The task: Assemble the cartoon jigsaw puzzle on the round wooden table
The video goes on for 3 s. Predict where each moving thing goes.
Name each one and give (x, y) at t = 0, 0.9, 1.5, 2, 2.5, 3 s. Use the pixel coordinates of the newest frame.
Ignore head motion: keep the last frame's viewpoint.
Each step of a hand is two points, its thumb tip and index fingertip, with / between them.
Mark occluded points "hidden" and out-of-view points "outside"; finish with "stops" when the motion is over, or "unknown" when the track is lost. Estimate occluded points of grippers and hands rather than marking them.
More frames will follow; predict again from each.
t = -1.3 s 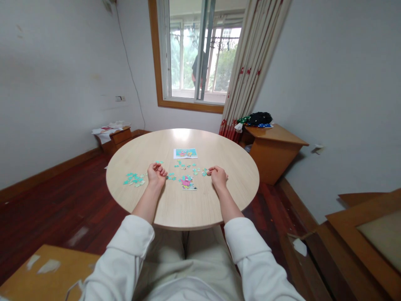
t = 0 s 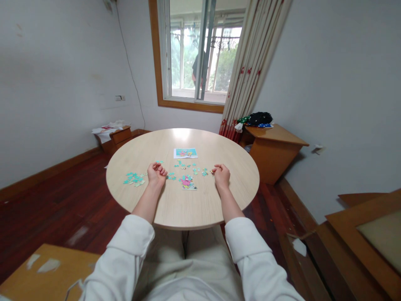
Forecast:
left hand: (158, 162)/(157, 166) (163, 163)/(164, 165) (173, 166)/(174, 169) (176, 168)/(177, 171) (170, 167)/(174, 171) (171, 167)/(174, 171)
right hand: (218, 170)/(214, 167) (207, 172)/(201, 171) (205, 174)/(198, 173) (206, 174)/(198, 173) (208, 172)/(201, 171) (199, 176)/(193, 175)

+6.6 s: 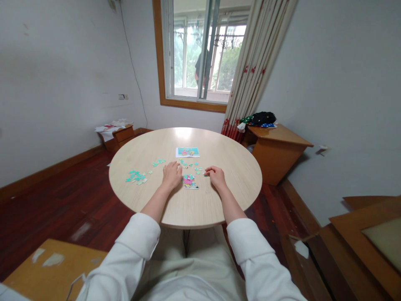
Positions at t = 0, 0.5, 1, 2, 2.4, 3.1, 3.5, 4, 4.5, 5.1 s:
left hand: (180, 168)/(181, 166) (189, 174)/(187, 169) (189, 174)/(187, 168) (186, 172)/(186, 175) (185, 171)/(185, 175) (185, 171)/(185, 175) (181, 168)/(182, 171) (160, 162)/(164, 162) stops
right hand: (210, 172)/(205, 171) (209, 173)/(204, 172) (207, 173)/(202, 168) (205, 174)/(199, 171) (205, 174)/(200, 171) (205, 174)/(199, 171) (207, 173)/(201, 168) (228, 169)/(225, 163) stops

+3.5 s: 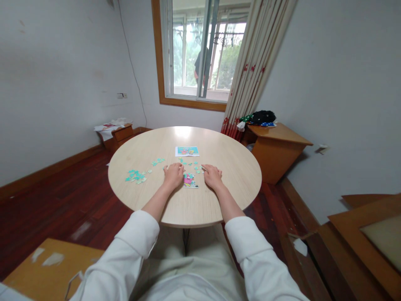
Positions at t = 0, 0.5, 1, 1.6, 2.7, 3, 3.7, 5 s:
left hand: (181, 167)/(182, 170) (160, 161)/(163, 161) stops
right hand: (207, 172)/(201, 166) (228, 167)/(224, 162) (228, 168)/(224, 164) (228, 169)/(225, 165) (217, 170)/(211, 171) (216, 170)/(209, 172) (206, 172)/(200, 172) (213, 167)/(210, 163)

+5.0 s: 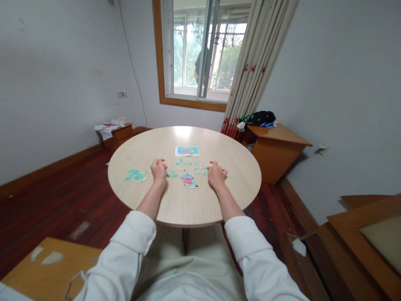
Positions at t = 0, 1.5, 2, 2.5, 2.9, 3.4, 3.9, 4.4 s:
left hand: (160, 161)/(164, 161) (161, 161)/(165, 161) (169, 166)/(173, 170) stops

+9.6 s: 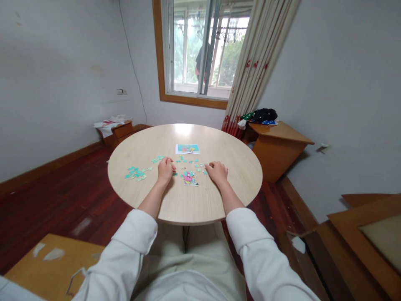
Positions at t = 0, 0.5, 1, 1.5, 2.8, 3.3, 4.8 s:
small turquoise jigsaw piece: (207, 166) (206, 164) (205, 165) (213, 160) (195, 169) stops
left hand: (170, 161)/(172, 162) (169, 161)/(172, 162) (170, 161)/(172, 162) (169, 161)/(172, 162) (192, 171)/(192, 170) (194, 172)/(190, 171) (182, 161)/(179, 162)
right hand: (206, 165)/(209, 166) (205, 167)/(207, 166) (204, 168)/(206, 167) (214, 159)/(215, 159) (196, 171)/(198, 170) (197, 170)/(199, 170) (199, 168)/(200, 168)

